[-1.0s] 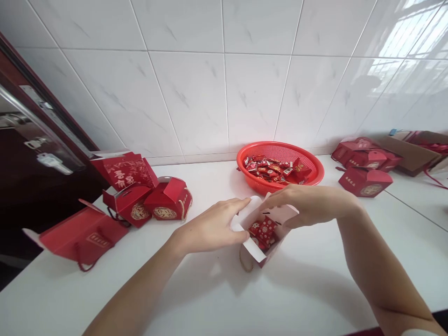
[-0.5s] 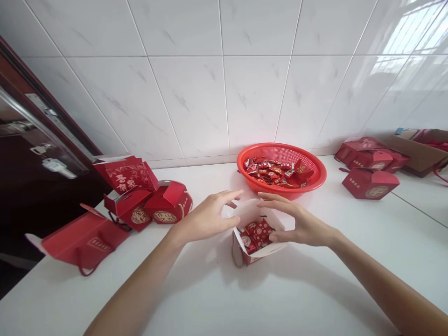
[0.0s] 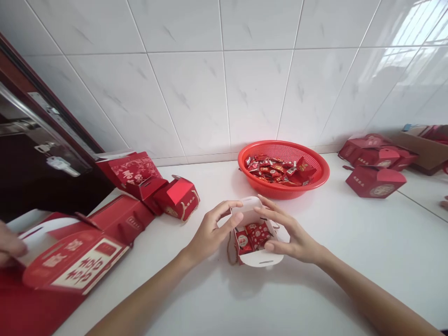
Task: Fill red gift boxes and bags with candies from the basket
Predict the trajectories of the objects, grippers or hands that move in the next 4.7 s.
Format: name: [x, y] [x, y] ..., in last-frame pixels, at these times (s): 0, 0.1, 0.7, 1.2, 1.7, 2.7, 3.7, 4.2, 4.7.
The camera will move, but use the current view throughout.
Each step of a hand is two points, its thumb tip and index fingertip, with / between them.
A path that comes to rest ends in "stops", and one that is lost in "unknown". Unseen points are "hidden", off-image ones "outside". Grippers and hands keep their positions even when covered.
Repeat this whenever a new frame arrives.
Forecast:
left hand: [242, 213]/[245, 208] [245, 214]/[248, 207] [245, 219]/[240, 197] [246, 220]/[240, 202] [242, 224]/[250, 224] [233, 216]/[226, 222] [235, 239]/[231, 225] [227, 230]/[222, 228] [222, 206]/[221, 213]
right hand: [264, 247]/[254, 209] [264, 250]/[252, 211] [262, 237]/[251, 213] [274, 245]/[254, 212] [262, 236]/[261, 210] [259, 233]/[251, 219] [261, 227]/[253, 215] [263, 226]/[255, 213] [267, 218]/[263, 205]

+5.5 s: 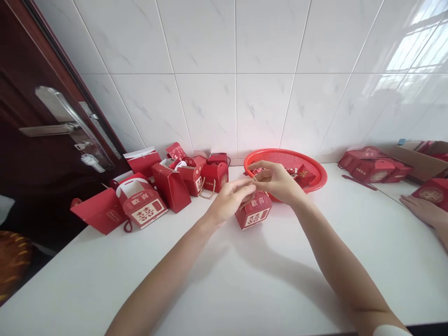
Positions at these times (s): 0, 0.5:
small red gift box with rope handles: [253, 209] [269, 202]
right hand: [249, 184]/[246, 172] [284, 173]/[277, 170]

